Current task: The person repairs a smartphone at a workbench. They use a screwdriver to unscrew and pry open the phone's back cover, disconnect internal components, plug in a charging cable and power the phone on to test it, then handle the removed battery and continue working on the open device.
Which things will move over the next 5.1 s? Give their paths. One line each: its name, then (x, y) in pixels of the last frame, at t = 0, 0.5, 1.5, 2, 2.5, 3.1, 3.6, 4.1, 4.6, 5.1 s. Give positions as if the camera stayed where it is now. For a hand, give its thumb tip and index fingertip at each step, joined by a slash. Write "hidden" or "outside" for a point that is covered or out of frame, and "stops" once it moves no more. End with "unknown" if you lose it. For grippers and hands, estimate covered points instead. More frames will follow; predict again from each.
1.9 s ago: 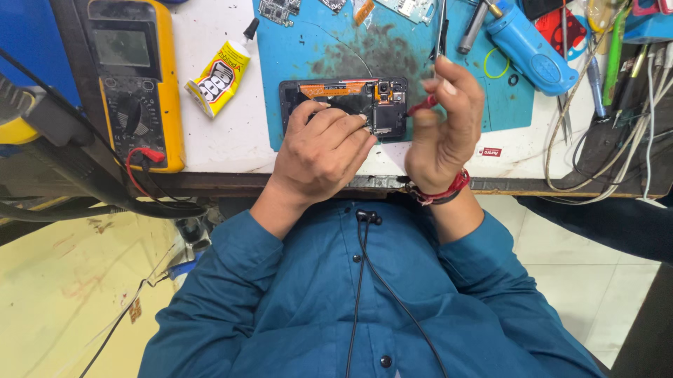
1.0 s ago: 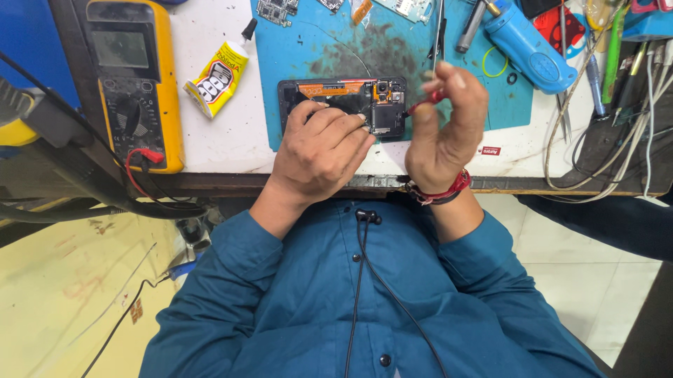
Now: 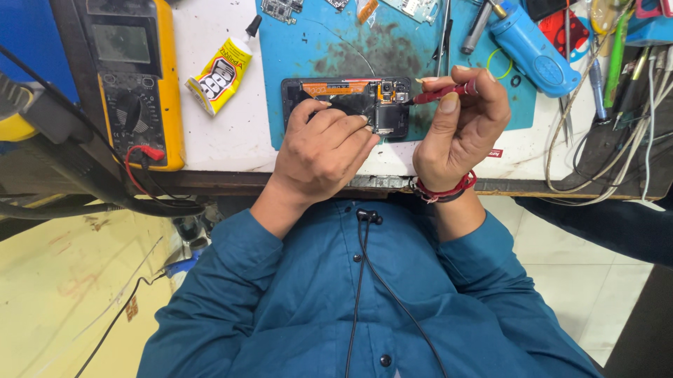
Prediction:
red precision screwdriver: (440, 93) (414, 96) (414, 101) (426, 86) (442, 82) (462, 78) stops
phone with yellow and red patterned back: hidden hidden hidden hidden hidden hidden hidden hidden (437, 253) (481, 284)
left hand: (373, 138)/(367, 132) (374, 140)/(368, 131) (390, 144)/(381, 91) (398, 145)/(384, 84) (382, 119)/(377, 109) (380, 126)/(369, 122) (379, 122)/(368, 118) (377, 119)/(366, 117) (335, 51)/(315, 51) (324, 109)/(308, 83)
right hand: (449, 99)/(482, 74) (408, 97)/(420, 87) (426, 102)/(428, 83) (426, 101)/(445, 74) (458, 59)/(462, 33) (440, 242)/(447, 231) (433, 239)/(423, 213) (422, 210)/(434, 206) (440, 287)/(448, 259) (490, 285)/(466, 263)

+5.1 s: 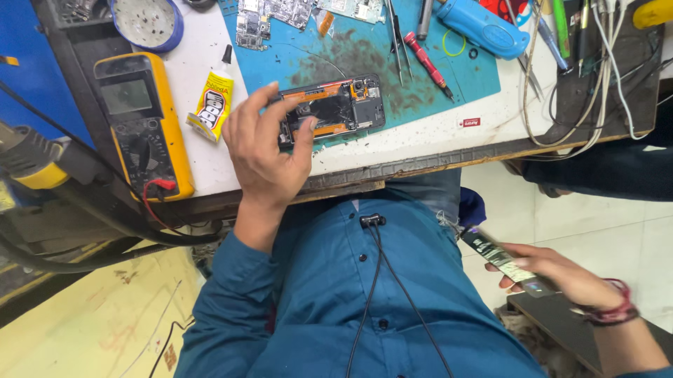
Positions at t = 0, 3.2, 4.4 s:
left hand: (312, 122)/(292, 102) (323, 127)/(312, 118) (325, 130)/(314, 119)

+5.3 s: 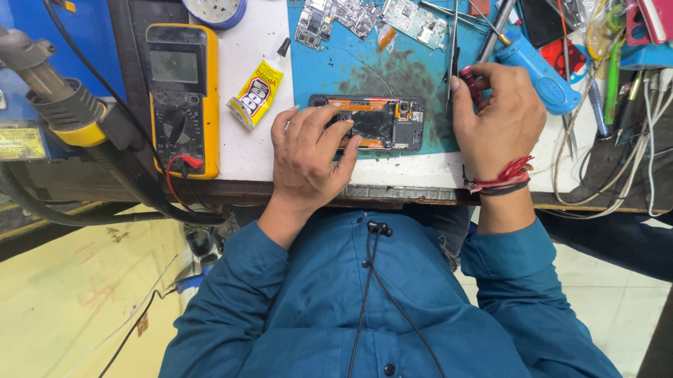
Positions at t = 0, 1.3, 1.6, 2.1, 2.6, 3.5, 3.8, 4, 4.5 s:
red precision screwdriver: (474, 89) (467, 77) (466, 76) (464, 73) (465, 75) (521, 91) (497, 109) (477, 106) (482, 97)
right hand: (458, 84)/(475, 78) (482, 81)/(487, 74) (481, 73)/(491, 67) (484, 73)/(492, 64) (478, 77)/(487, 67) (504, 101)/(510, 84) (482, 106)/(492, 96) (466, 107)/(497, 87) (468, 102)/(533, 81)

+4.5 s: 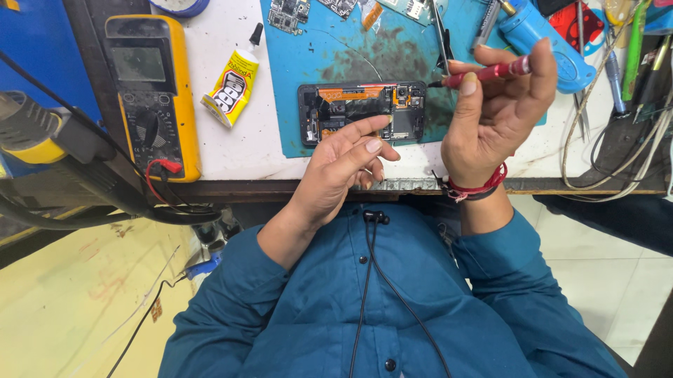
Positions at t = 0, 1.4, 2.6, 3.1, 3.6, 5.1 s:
red precision screwdriver: (484, 75) (431, 73) (427, 71) (424, 70) (421, 75) (451, 54)
left hand: (376, 143)/(387, 120) (385, 124)/(389, 85) unknown
right hand: (468, 80)/(541, 55) (436, 71)/(453, 49) (428, 73)/(438, 49) (419, 74)/(431, 52) (424, 75)/(436, 50) (447, 61)/(485, 25)

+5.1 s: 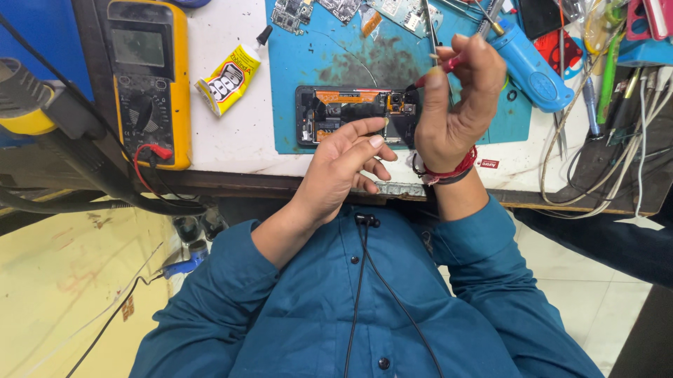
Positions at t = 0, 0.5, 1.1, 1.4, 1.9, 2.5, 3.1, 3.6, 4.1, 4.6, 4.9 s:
red precision screwdriver: (444, 68) (436, 71) (448, 73) (451, 75) (468, 44) (362, 15) (341, 10) (428, 68) (436, 122) (433, 129) (429, 132)
left hand: (376, 141)/(383, 122) (380, 147)/(381, 124) (373, 134)/(384, 120) (385, 113)/(377, 76) (379, 117)/(354, 67) (375, 151)/(362, 87) (374, 149)/(363, 91) (396, 175)/(385, 119) (388, 157)/(382, 118) (376, 148)/(382, 117) (374, 149)/(384, 117)
right hand: (439, 75)/(476, 43) (430, 79)/(461, 47) (451, 78)/(497, 48) (458, 79)/(509, 51) (454, 55)/(479, 20) (373, 27)/(360, 1) (354, 24)/(347, 1) (418, 66)/(418, 53) (419, 119)/(424, 103) (412, 126)/(421, 102) (402, 136)/(419, 102)

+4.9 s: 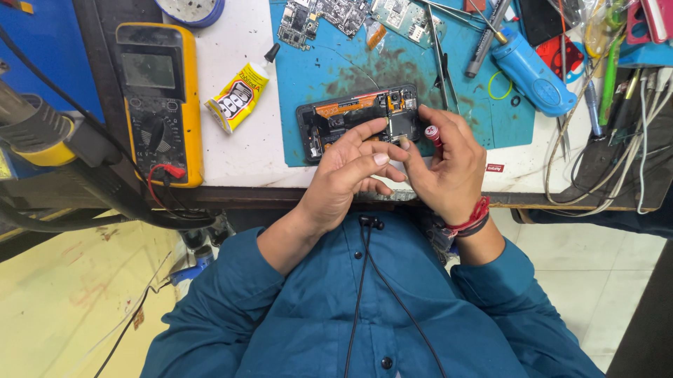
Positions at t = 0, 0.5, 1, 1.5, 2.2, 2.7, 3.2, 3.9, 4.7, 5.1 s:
red precision screwdriver: (433, 136) (424, 148) (415, 167) (415, 168) (502, 92) (451, 85) (442, 83) (425, 87) (433, 79) (436, 76)
left hand: (379, 156)/(387, 122) (378, 158)/(387, 121) (377, 151)/(378, 127) (386, 146)/(373, 104) (392, 144)/(381, 89) (390, 143)/(382, 96) (391, 144)/(382, 96) (391, 142)/(381, 95) (391, 143)/(382, 93) (405, 150)/(383, 84)
right hand: (406, 141)/(423, 107) (394, 147)/(415, 120) (405, 144)/(405, 128) (408, 140)/(408, 131) (468, 93)/(504, 60) (460, 80)/(496, 62) (448, 78)/(482, 64) (428, 89)/(440, 81) (450, 79)/(462, 55) (449, 82)/(463, 57)

